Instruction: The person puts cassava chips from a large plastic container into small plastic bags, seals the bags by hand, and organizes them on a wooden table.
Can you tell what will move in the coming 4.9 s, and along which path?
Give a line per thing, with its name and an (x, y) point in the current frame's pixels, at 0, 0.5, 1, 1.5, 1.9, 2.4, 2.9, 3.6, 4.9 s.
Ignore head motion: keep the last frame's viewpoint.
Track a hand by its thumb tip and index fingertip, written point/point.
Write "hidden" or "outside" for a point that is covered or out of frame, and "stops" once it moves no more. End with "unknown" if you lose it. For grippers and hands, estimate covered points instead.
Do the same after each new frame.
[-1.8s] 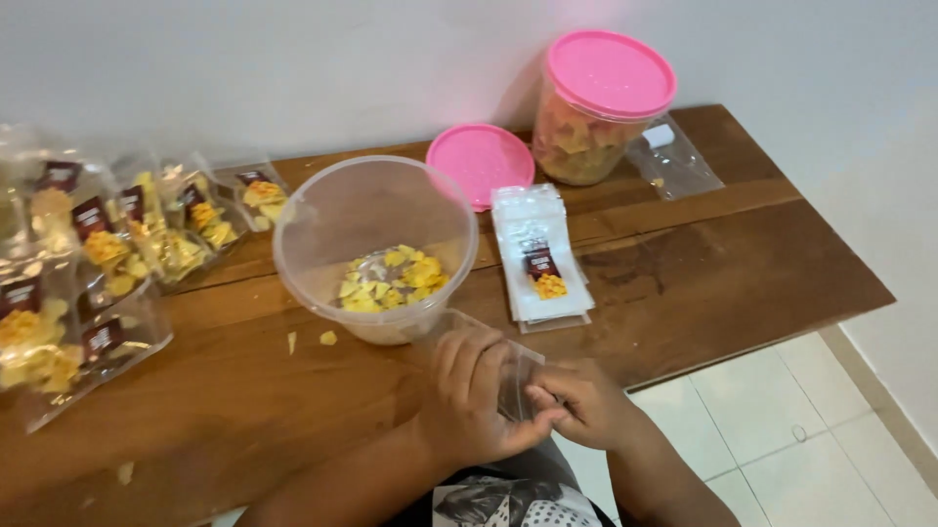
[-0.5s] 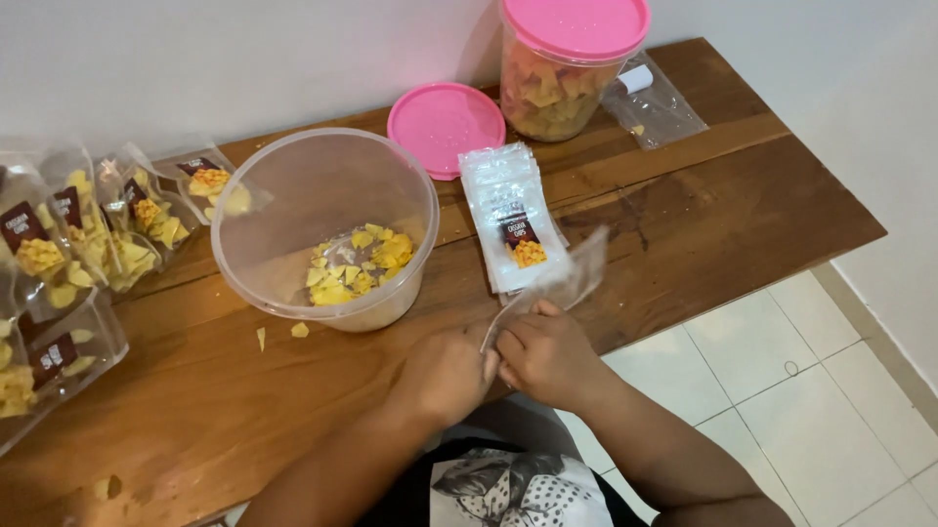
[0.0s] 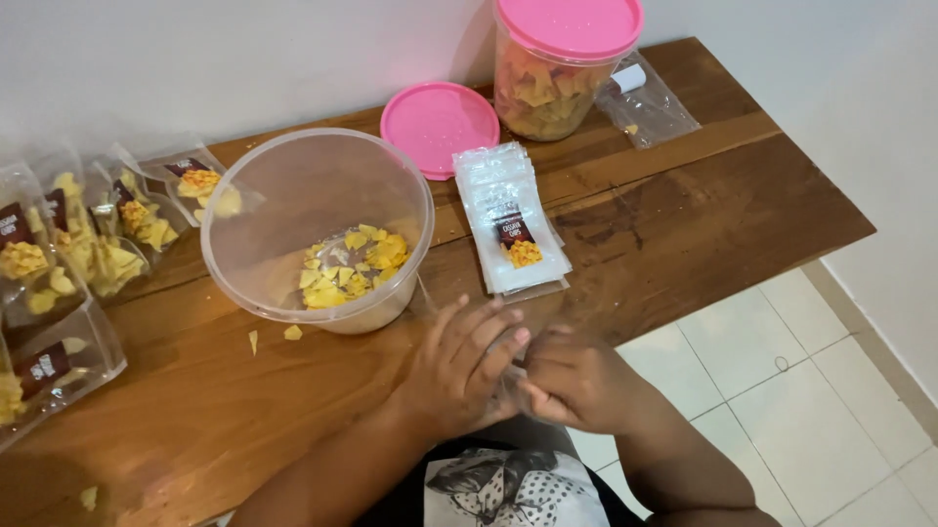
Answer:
small clear plastic bag: (491, 366) (506, 352) (521, 348) (466, 363) (393, 368) (446, 412) (458, 407) (472, 400) (488, 352)
large clear lidless plastic container: (322, 231) (322, 231) (322, 231) (322, 231) (382, 221) (454, 253) (474, 252) (468, 246) (400, 211)
handful of yellow cassava chips: hidden hidden hidden hidden hidden hidden hidden (425, 294) (451, 198)
left hand: (530, 382)/(529, 333) (525, 354)/(518, 306) (516, 349)/(511, 309) (494, 382)/(486, 307) (435, 408)/(389, 263) (464, 438)/(465, 350) (474, 445)/(448, 371) (485, 439)/(453, 352) (516, 393)/(490, 291)
right hand: (522, 385)/(531, 392) (517, 361)/(508, 353) (535, 387)/(524, 331) (494, 249)/(472, 230) (463, 276)/(455, 264) (487, 309)/(482, 298) (433, 285)/(425, 266) (434, 318)/(415, 286) (443, 234)/(430, 205)

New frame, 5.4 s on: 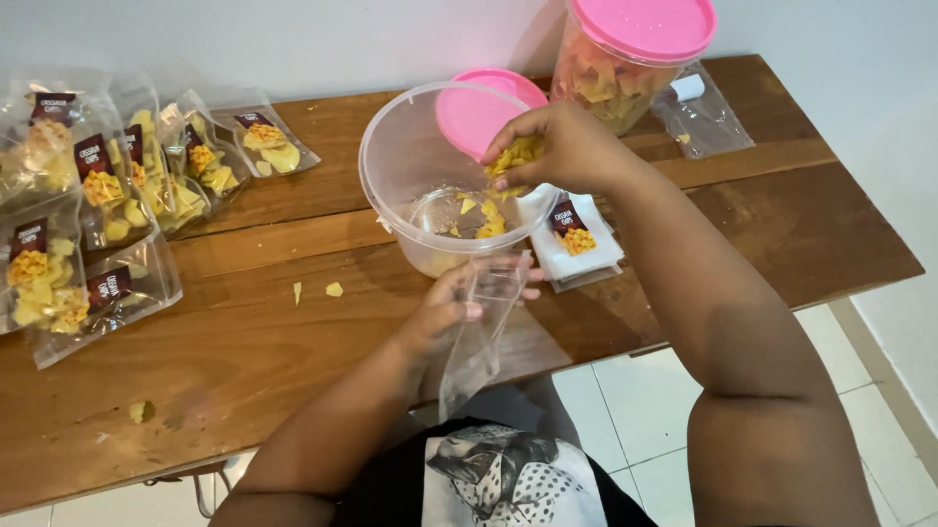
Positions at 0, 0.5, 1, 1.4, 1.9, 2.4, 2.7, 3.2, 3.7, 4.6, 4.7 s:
small clear plastic bag: (481, 334) (472, 331) (463, 339) (463, 343) (470, 345) (470, 327) (475, 314) (500, 355) (511, 363) (462, 336) (474, 329)
large clear lidless plastic container: (457, 180) (457, 180) (457, 180) (457, 180) (457, 180) (457, 180) (476, 180) (512, 202) (519, 212) (487, 183) (487, 183)
handful of yellow cassava chips: (513, 161) (503, 220) (497, 255) (494, 267) (478, 315) (467, 325) (473, 315) (488, 361) (493, 372) (464, 342) (473, 336)
handful of yellow cassava chips: hidden hidden hidden hidden hidden hidden hidden hidden (454, 249) (488, 216) (491, 199)
left hand: (484, 312)/(527, 256) (451, 304)/(508, 262) (456, 305)/(519, 256) (460, 314)/(527, 260) (444, 318)/(517, 256) (438, 347)/(505, 252) (488, 327)/(493, 223) (509, 390)/(526, 308) (514, 399)/(535, 315) (475, 336)/(490, 257) (482, 363)/(484, 250)
right hand: (497, 190)/(484, 157) (494, 257)/(468, 230) (513, 282)/(473, 271) (516, 280)/(489, 267) (497, 288)/(472, 278) (494, 212)/(479, 215) (529, 246)/(511, 259) (503, 243)/(487, 241) (450, 270)/(467, 253) (493, 249)/(474, 233) (494, 231)/(476, 206)

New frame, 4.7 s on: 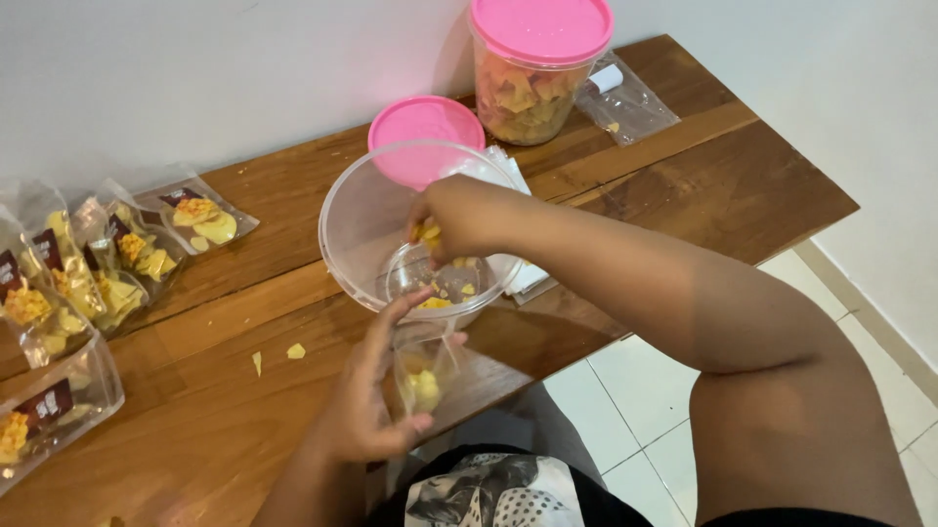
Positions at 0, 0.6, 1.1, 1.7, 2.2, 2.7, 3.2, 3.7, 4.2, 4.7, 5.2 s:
small clear plastic bag: (422, 381) (442, 370) (412, 382) (394, 383) (400, 387) (398, 385) (403, 383) (416, 381) (433, 355) (457, 414) (462, 423)
large clear lidless plastic container: (424, 236) (424, 236) (424, 236) (424, 236) (424, 236) (424, 236) (424, 236) (424, 236) (409, 225) (449, 256) (461, 264)
handful of yellow cassava chips: (428, 234) (448, 246) (420, 248) (414, 269) (411, 284) (418, 297) (416, 299) (427, 292) (431, 343) hidden hidden
left hand: (434, 415)/(420, 296) (460, 402)/(475, 327) (393, 363)/(448, 295) (358, 338)/(437, 287) (378, 344)/(441, 285) (372, 352)/(436, 283) (374, 354)/(435, 289) (391, 362)/(438, 276) (449, 383)/(430, 279) (478, 460)/(475, 360) (479, 460)/(480, 375)
right hand: (437, 266)/(414, 244) (450, 279)/(439, 247) (411, 291)/(387, 245) (401, 304)/(385, 283) (422, 323)/(393, 299) (428, 317)/(391, 303) (423, 313)/(399, 297) (431, 319)/(386, 298) (472, 262)/(460, 279) (518, 325)/(489, 334) (419, 320)/(384, 283)

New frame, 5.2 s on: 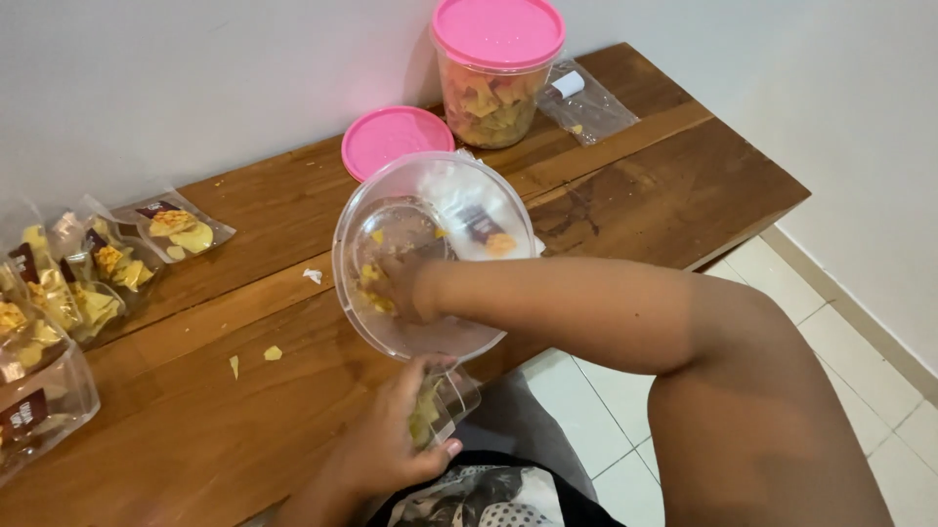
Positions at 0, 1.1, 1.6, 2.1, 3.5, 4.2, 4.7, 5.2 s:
small clear plastic bag: (437, 410) (429, 393) (365, 381) (387, 340) (404, 339) (377, 295) stops
large clear lidless plastic container: (432, 259) (428, 245) (357, 190) stops
handful of yellow cassava chips: (377, 287) (406, 305) (397, 257) (399, 207) (379, 219) (361, 176) (369, 182) (375, 188)
left hand: (454, 444)/(453, 363) (450, 414)/(445, 339) (385, 342)/(397, 284) (432, 381)/(389, 283) (380, 283)/(420, 243) (341, 222)/(406, 191) (347, 224)/(411, 191) (344, 221)/(414, 196)
right hand: (398, 319)/(363, 286) (423, 326)/(402, 305) (418, 273)/(391, 267) (402, 236)/(376, 209) (369, 257)/(334, 224) (374, 208)/(337, 190) (359, 186)/(344, 195) (373, 169)/(346, 194)

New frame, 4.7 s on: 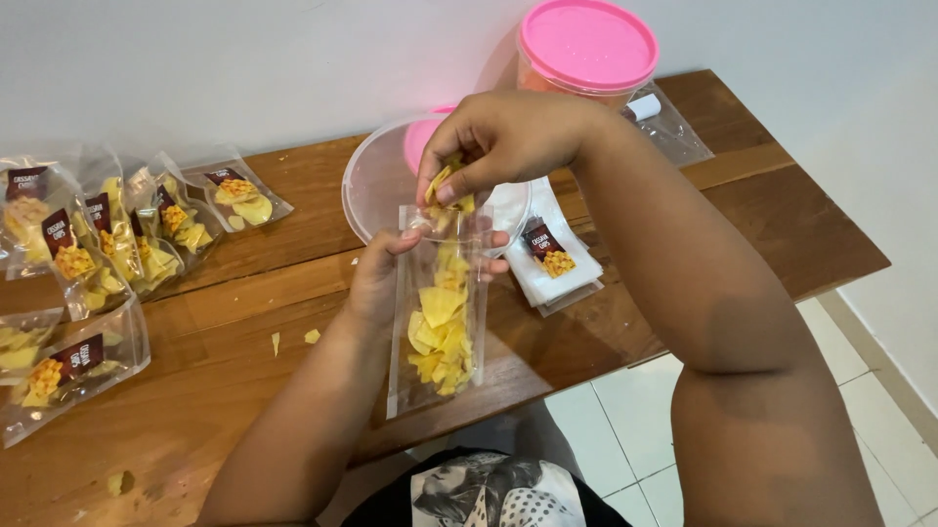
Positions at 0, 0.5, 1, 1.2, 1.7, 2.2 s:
small clear plastic bag: (438, 310) (434, 310) (439, 314) (440, 318) (390, 344) (380, 328)
handful of yellow cassava chips: (448, 198) (452, 204) (445, 237) (446, 269) hidden hidden
left hand: (419, 236)/(483, 208) (418, 234)/(486, 215) (416, 247)/(477, 211) (412, 250)/(472, 216) (437, 393)/(410, 259) (382, 305)/(336, 259)
right hand: (439, 202)/(421, 206) (454, 185)/(422, 206) (448, 209)/(417, 220) (433, 224)/(426, 220) (421, 239)/(412, 236) (402, 321)/(415, 323)

